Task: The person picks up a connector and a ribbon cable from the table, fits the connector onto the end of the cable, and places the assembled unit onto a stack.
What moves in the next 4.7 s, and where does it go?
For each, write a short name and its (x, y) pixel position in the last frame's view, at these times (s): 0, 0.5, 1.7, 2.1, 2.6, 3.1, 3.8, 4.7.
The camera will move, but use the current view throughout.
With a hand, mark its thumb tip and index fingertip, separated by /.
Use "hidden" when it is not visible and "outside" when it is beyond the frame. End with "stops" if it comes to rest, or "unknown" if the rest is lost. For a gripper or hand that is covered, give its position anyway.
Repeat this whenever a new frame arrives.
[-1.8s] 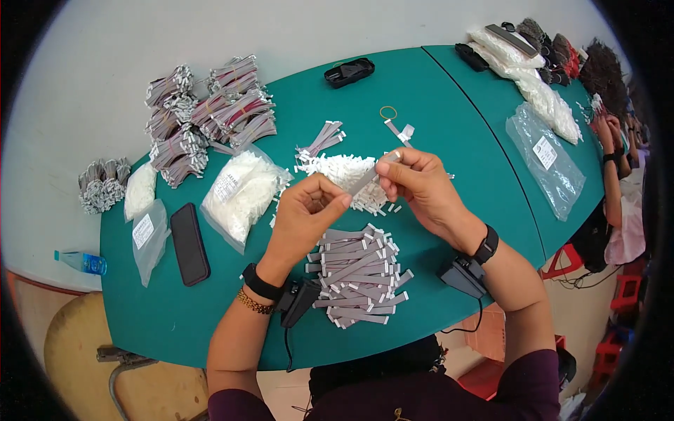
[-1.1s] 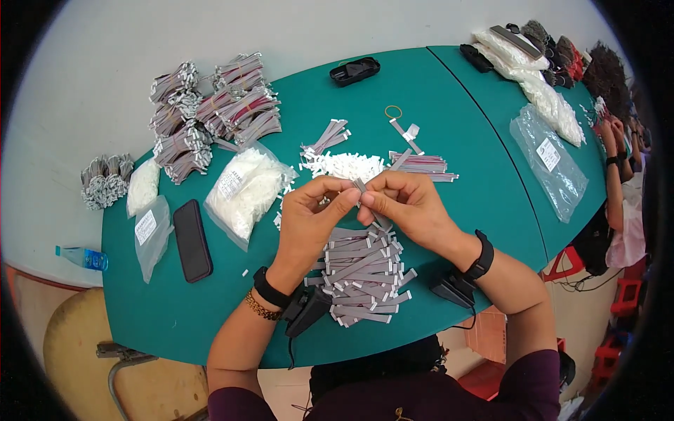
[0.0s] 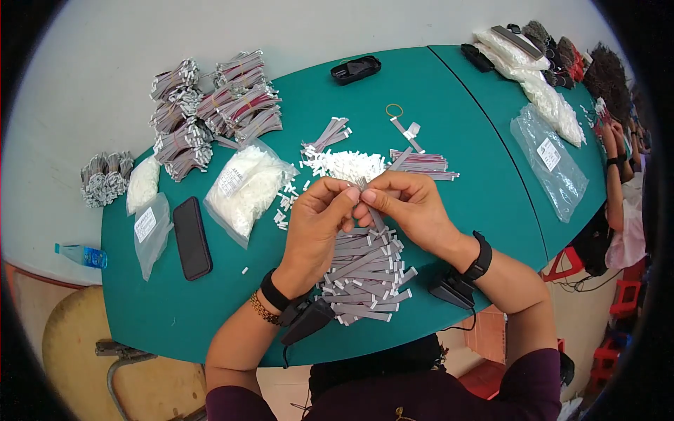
grey ribbon cable: (373, 208) (373, 212) (364, 191) (364, 192) (362, 192) (364, 192) (366, 190) (360, 194)
small white connector: hidden hidden hidden hidden hidden hidden (321, 195) (350, 193)
left hand: (353, 192)/(358, 193) (355, 194)/(359, 185) (358, 198)/(364, 183) (357, 198)/(359, 184) (355, 194)/(360, 186) (355, 192)/(361, 186) (321, 198)/(318, 189) (344, 196)/(347, 182)

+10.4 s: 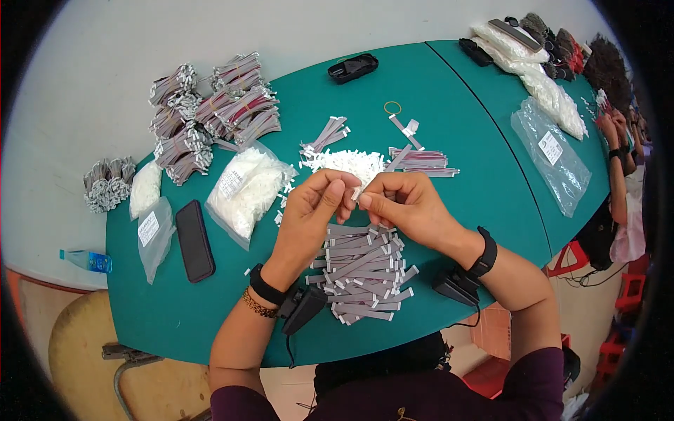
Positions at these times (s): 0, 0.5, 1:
left hand: (342, 181)/(354, 189) (352, 190)/(347, 210) (354, 197)/(348, 216)

